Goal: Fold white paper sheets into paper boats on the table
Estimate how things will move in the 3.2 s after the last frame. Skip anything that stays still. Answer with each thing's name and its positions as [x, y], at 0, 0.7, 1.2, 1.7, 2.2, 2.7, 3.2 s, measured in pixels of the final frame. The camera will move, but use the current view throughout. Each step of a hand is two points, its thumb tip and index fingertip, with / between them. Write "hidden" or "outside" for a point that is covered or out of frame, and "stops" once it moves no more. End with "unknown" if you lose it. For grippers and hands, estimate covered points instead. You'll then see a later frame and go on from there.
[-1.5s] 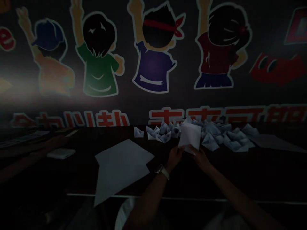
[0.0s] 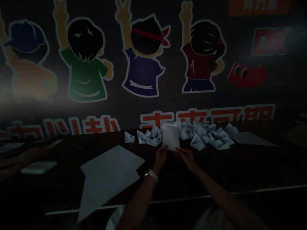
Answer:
folded white paper sheet: [171, 137] [162, 142] [161, 158] [159, 159] [166, 172] [172, 157] [173, 150]
left hand: [167, 146]/[168, 152] [178, 152]/[180, 154] [169, 141]/[164, 143] [161, 135]/[159, 138] [168, 155]/[167, 155] [161, 141]/[161, 140] [166, 147]/[165, 146]
right hand: [177, 148]/[175, 151] [173, 152]/[173, 154] [169, 160]/[170, 167] [170, 162]/[171, 170] [171, 160]/[170, 162] [181, 146]/[178, 148] [182, 146]/[180, 147]

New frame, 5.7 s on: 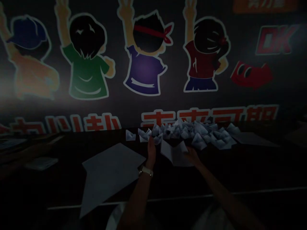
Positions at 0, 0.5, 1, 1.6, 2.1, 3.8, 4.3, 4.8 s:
folded white paper sheet: [177, 154] [179, 151] [174, 151] [174, 157] [175, 157] [175, 158] [174, 159] [176, 160]
left hand: [157, 138]/[158, 136] [196, 171]/[205, 159] [183, 161]/[181, 157] [173, 160]/[174, 154] stops

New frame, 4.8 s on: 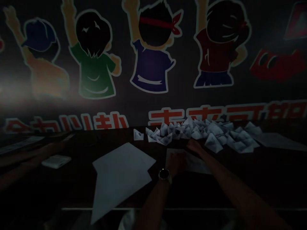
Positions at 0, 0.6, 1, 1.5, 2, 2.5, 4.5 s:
folded white paper sheet: [188, 162] [187, 162] [188, 161] [187, 162] [195, 166] [198, 167] [195, 157]
left hand: [186, 162]/[186, 155] [186, 162]/[186, 157] [187, 162]/[186, 156] [183, 158]/[182, 158] [183, 161]/[185, 158] [187, 164]/[189, 161] [190, 166]/[193, 162]
right hand: [184, 144]/[184, 142] [186, 153]/[184, 152] [196, 162]/[191, 157] [218, 177]/[213, 171] [197, 194]/[192, 172] [209, 188]/[201, 186] [192, 168]/[189, 158]

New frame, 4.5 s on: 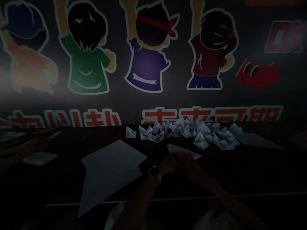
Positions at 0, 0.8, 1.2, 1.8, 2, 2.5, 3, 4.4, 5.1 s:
right hand: [181, 164]/[178, 154] [188, 171]/[187, 160] [180, 180]/[176, 166] [188, 171]/[185, 166] [180, 182]/[175, 173] [190, 169]/[185, 159] [188, 164]/[183, 157] [189, 157]/[190, 159] [191, 157]/[191, 158]

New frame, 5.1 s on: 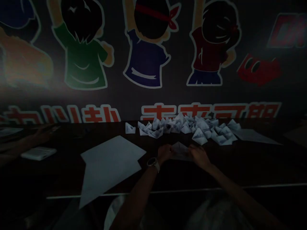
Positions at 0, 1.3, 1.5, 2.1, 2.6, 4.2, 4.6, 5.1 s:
left hand: [175, 153]/[173, 152] [179, 164]/[178, 154] [179, 163]/[178, 153] [176, 166]/[177, 155] [178, 163]/[178, 154] [177, 157]/[177, 157] [176, 156]/[175, 156] [178, 150]/[176, 152]
right hand: [189, 152]/[189, 153] [194, 152]/[197, 154] [200, 153]/[197, 148] [175, 166]/[173, 155] [197, 169]/[197, 160] [183, 159]/[179, 155] [185, 156]/[183, 158] [185, 150]/[182, 151]

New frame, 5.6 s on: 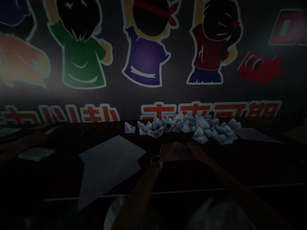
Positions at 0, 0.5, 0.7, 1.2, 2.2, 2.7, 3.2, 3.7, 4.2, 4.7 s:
folded white paper sheet: [180, 152] [179, 150] [182, 152] [178, 149] [181, 175] [188, 146] [179, 148] [176, 148] stops
left hand: [177, 149]/[174, 146] [190, 162]/[189, 152] [184, 163]/[182, 152] [177, 163]/[178, 152] [172, 190]/[172, 190] [181, 142]/[182, 129] [178, 157]/[178, 148] [178, 156]/[180, 152] [171, 150]/[171, 151] [170, 152]/[168, 152]
right hand: [188, 149]/[187, 150] [191, 148]/[191, 148] [198, 150]/[196, 148] [179, 160]/[174, 152] [191, 177]/[190, 158] [191, 136]/[190, 131] [186, 142]/[186, 137] [182, 155]/[178, 154] [182, 149]/[183, 153] [185, 149]/[185, 150]

